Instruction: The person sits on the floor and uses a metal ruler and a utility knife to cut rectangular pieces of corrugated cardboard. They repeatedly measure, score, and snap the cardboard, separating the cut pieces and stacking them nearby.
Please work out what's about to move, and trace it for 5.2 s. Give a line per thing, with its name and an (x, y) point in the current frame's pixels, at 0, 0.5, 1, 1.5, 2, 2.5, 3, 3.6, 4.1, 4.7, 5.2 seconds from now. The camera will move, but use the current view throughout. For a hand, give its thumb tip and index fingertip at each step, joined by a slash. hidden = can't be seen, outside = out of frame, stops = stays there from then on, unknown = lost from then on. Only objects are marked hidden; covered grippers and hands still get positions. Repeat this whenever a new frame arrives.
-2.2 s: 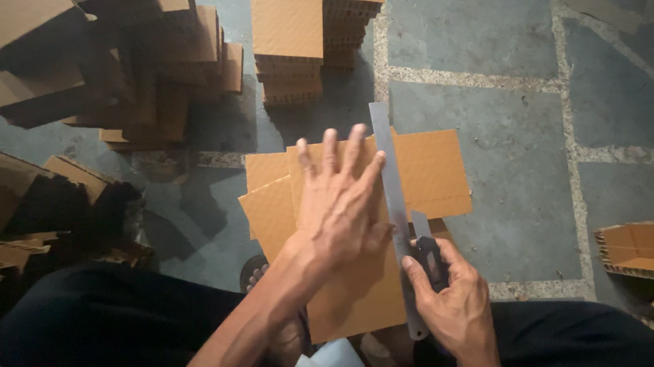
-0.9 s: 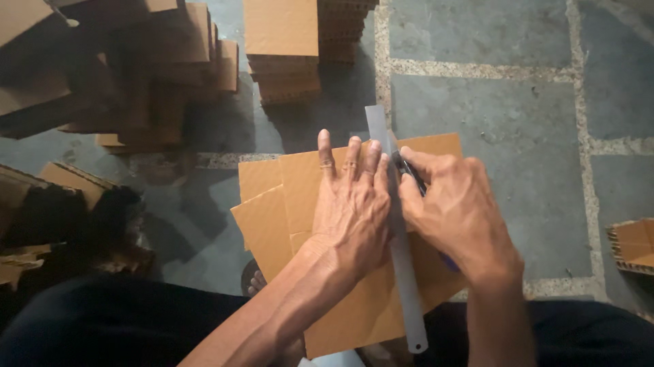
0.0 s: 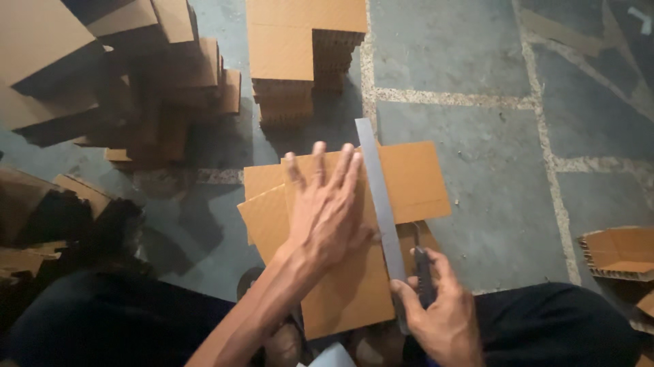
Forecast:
metal ruler: (384, 224) (411, 210) (403, 209) (403, 209) (403, 209) (403, 209) (403, 209) (425, 205) (389, 208) (353, 211) (353, 211)
black and blue utility knife: (423, 275) (448, 251) (395, 192) (399, 183) (412, 229) (417, 238) (451, 254) (428, 266) (427, 279) (385, 249) (385, 249)
L-shaped cardboard piece: (353, 224) (343, 217) (341, 216) (342, 213) (340, 212) (341, 214) (340, 217) (355, 244) (262, 256) (274, 284) (326, 298)
left hand: (374, 242)/(352, 157) (361, 339)/(354, 242) (362, 338)/(355, 242) (367, 325)/(351, 240) (370, 321)/(353, 240) (366, 329)/(353, 242) (379, 334)/(345, 244) (376, 223)/(330, 179) (205, 258)/(205, 237) (215, 304)/(218, 279) (277, 340)/(284, 302)
right hand: (395, 282)/(422, 253) (428, 247)/(447, 218) (387, 171)/(391, 150) (394, 164)/(386, 150) (401, 213)/(399, 195) (404, 221)/(396, 202) (439, 254)/(448, 225) (412, 258)/(434, 240) (413, 276)/(427, 245) (445, 239)/(445, 203) (420, 274)/(378, 236)

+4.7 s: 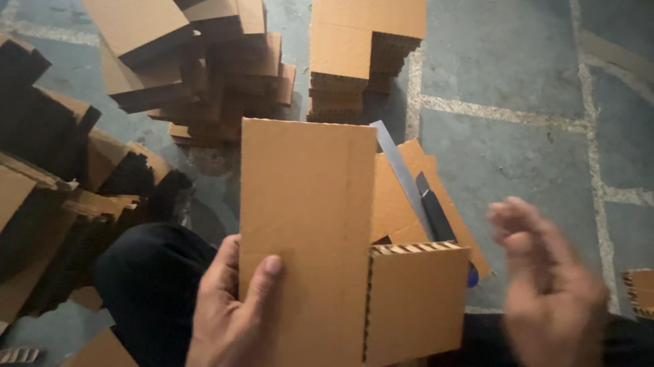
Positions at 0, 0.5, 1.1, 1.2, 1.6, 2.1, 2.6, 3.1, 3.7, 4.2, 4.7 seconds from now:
L-shaped cardboard piece: (327, 255) (374, 273) (402, 282) (403, 282) (524, 306) (501, 259) (487, 251) (491, 251) (461, 265) (427, 269) (431, 249)
small cardboard strip: hidden hidden hidden hidden hidden hidden (479, 324) (442, 317) (418, 277) (489, 219) (468, 98)
left hand: (276, 261)/(278, 243) (323, 306)/(329, 277) (343, 331)/(355, 282) (344, 334)/(352, 283) (324, 336)/(322, 313) (412, 347)/(413, 336) (413, 331)/(412, 324) (398, 331)/(408, 301) (357, 332)/(367, 310) (397, 341)/(409, 318) (370, 328)/(378, 297)
right hand: (497, 234)/(499, 202) (474, 255)/(430, 224) (494, 322)/(466, 268) (495, 335)/(474, 278) (491, 366)/(473, 314) (456, 353)/(440, 317) (439, 310)/(438, 285) (460, 324)/(456, 275) (493, 345)/(524, 252) (510, 251)/(512, 240) (499, 271)/(522, 225)

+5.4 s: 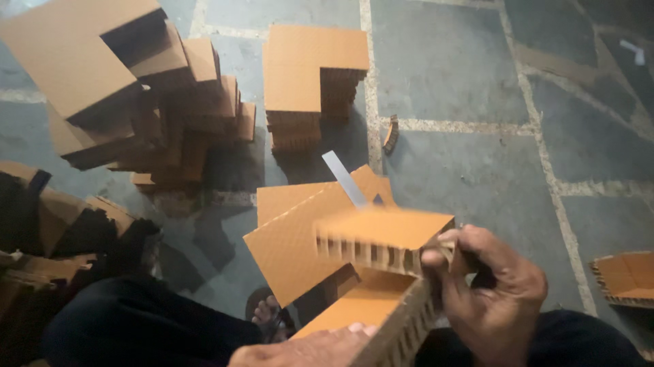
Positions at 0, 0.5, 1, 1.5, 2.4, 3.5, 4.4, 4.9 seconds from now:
L-shaped cardboard piece: (383, 275) (367, 267) (368, 291) (378, 312) (403, 257) (366, 240) (542, 204) (496, 201)
L-shaped cardboard piece: (301, 240) (301, 240) (301, 240) (301, 240) (301, 240) (301, 240) (301, 240) (354, 230)
small cardboard strip: (452, 253) (422, 249) (637, 101) (363, 130) stops
small cardboard strip: hidden hidden hidden hidden hidden (613, 217) (425, 92) (425, 92)
left hand: (349, 337)/(355, 318) (321, 352)/(340, 325) outside/(367, 347) (335, 355)/(348, 340) (392, 322)/(349, 240) (367, 340)/(351, 283) (425, 298)/(470, 225) (337, 298)/(306, 196)
right hand: (431, 253)/(444, 235) (432, 242)/(434, 229) (614, 138)/(592, 138) (403, 311)/(363, 269) (462, 226)/(466, 166) (459, 254)/(478, 212) (501, 257)/(493, 236) (506, 233)/(505, 243)

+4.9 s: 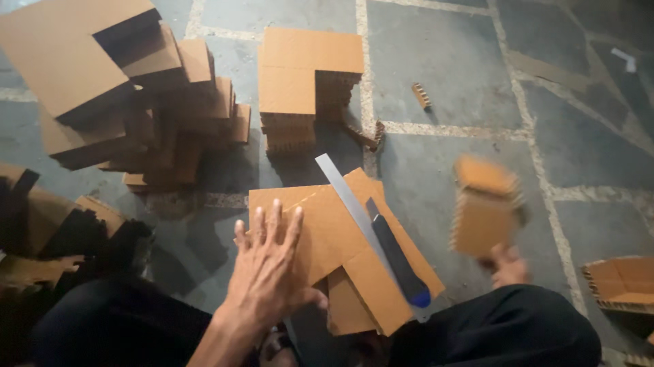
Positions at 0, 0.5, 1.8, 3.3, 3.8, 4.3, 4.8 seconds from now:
metal ruler: (368, 232) (368, 232) (368, 232) (335, 258) (334, 250) stops
black and blue utility knife: (398, 257) (398, 257) (309, 226) (386, 342) (390, 342) (387, 337) (389, 335)
L-shaped cardboard piece: (486, 209) (447, 234) stops
L-shaped cardboard piece: (342, 240) (336, 236) (325, 237) (341, 234) stops
left hand: (325, 309)/(295, 205) (292, 279)/(298, 193) (305, 269)/(292, 193) (337, 277)/(325, 193) stops
right hand: (497, 242)/(496, 252) (535, 288)/(559, 275) (324, 224)/(324, 199) (376, 342)/(390, 319) (374, 344)/(380, 318) (370, 341)/(376, 315) (372, 340)/(377, 314)

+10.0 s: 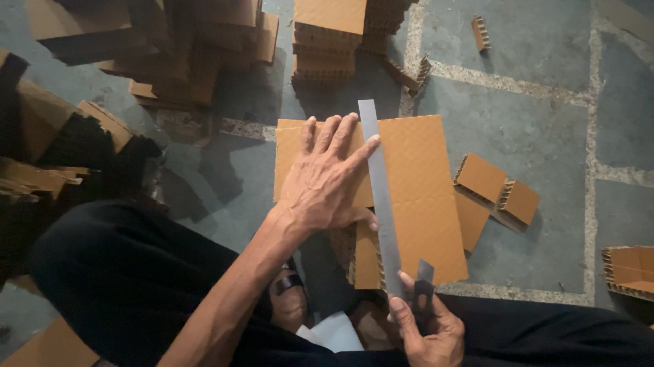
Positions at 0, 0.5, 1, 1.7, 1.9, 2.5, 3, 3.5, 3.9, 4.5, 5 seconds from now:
black and blue utility knife: (423, 300) (422, 300) (418, 295) (417, 209) (407, 172) (403, 160) (404, 174) (413, 235) (423, 297) (427, 340) (459, 344)
right hand: (394, 302)/(402, 278) (394, 301)/(402, 278) (391, 300)/(399, 275) (414, 217)/(426, 184) (399, 172)/(407, 141) (389, 146)/(389, 122) (393, 161)/(394, 135) (406, 238)/(408, 208) (418, 303)/(421, 265) (430, 355)/(430, 325) (425, 333)/(437, 327)

